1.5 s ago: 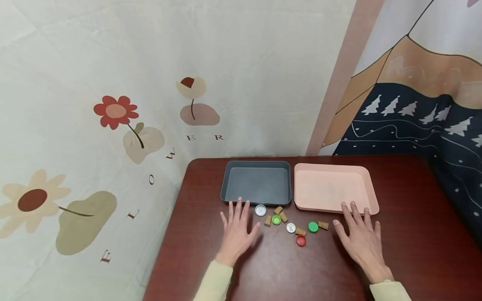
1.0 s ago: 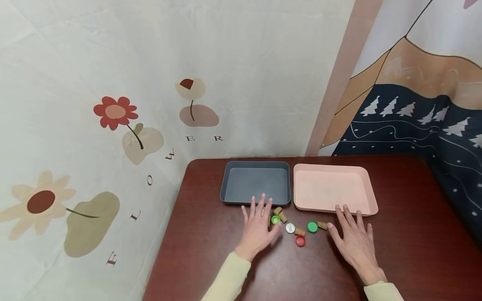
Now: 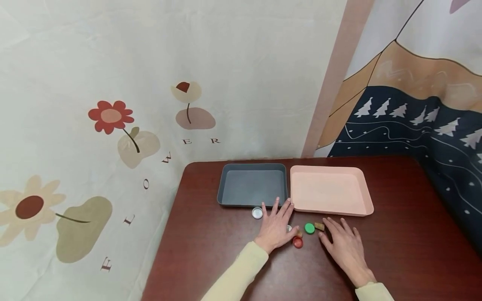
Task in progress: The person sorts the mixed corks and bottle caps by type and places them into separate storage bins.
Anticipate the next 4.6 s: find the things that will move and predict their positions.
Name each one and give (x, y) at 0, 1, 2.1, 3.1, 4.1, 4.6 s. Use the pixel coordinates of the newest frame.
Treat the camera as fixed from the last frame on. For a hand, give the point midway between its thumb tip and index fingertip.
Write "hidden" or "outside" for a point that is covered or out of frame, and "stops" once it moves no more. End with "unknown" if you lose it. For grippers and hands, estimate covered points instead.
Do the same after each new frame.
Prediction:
brown cork: (319, 226) (320, 226) (332, 201) (326, 189) (322, 195) (310, 206)
right hand: (316, 227) (316, 228) (330, 203) (324, 190) (323, 194) (325, 202)

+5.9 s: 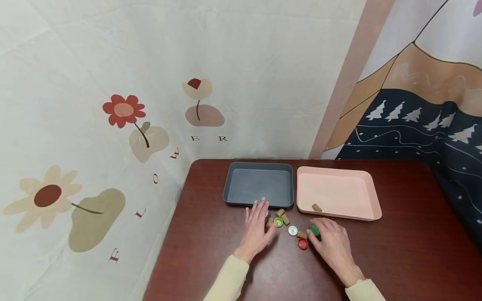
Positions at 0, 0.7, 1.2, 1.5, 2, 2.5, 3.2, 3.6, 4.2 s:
brown cork: (302, 234) (302, 234) (299, 234) (299, 234) (301, 234) (309, 231) (324, 229) (328, 228) (326, 224)
left hand: (265, 214) (257, 218) (256, 219) unknown
right hand: (304, 227) (293, 236) (293, 236) (293, 236) (294, 235) (303, 232) (317, 229) (321, 228) (321, 224)

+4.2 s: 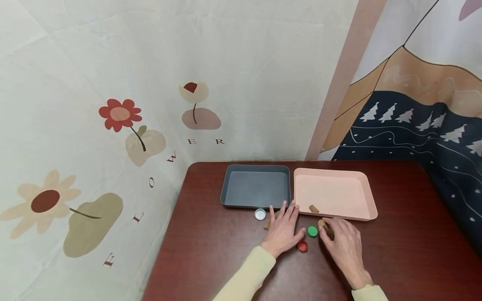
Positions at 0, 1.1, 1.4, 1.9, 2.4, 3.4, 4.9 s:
brown cork: (323, 224) (330, 196) (328, 194) (325, 195) (325, 197) (321, 208) (321, 208)
right hand: (318, 225) (325, 197) (322, 193) (318, 194) (317, 197) (328, 211) (335, 218)

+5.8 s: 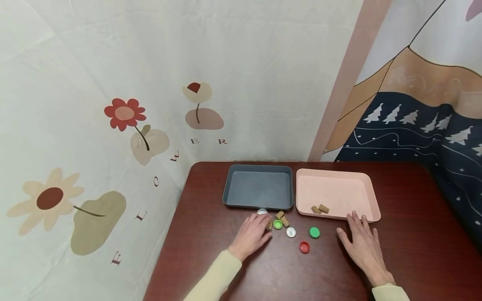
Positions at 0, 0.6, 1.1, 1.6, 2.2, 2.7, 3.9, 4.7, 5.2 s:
brown cork: (270, 225) (270, 225) (273, 227) (285, 221) (304, 209) (309, 206) (301, 207) stops
left hand: (265, 227) (264, 226) (267, 227) (280, 221) (298, 210) (303, 206) (300, 203) (280, 213) (274, 219)

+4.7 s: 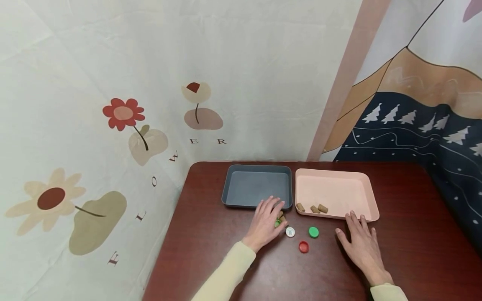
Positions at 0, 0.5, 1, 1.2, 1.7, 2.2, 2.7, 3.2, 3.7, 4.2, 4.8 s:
brown cork: (284, 220) (284, 220) (284, 220) (284, 220) hidden hidden hidden (290, 225) (296, 221) (308, 209) (312, 200)
left hand: (279, 213) (273, 219) (276, 227) (278, 228) (281, 225) (280, 223) (278, 224) (283, 227) (290, 222) (302, 211) (308, 202)

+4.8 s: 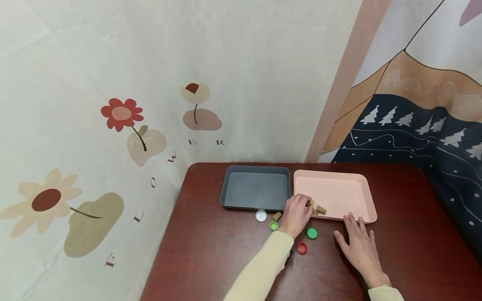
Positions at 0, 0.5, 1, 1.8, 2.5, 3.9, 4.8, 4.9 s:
brown cork: (311, 203) (312, 201) (304, 179) stops
left hand: (306, 203) (307, 202) (307, 200) (277, 209) (255, 213) (244, 216) stops
right hand: (335, 224) (334, 224) (334, 224) (334, 224) (326, 220) (273, 220) stops

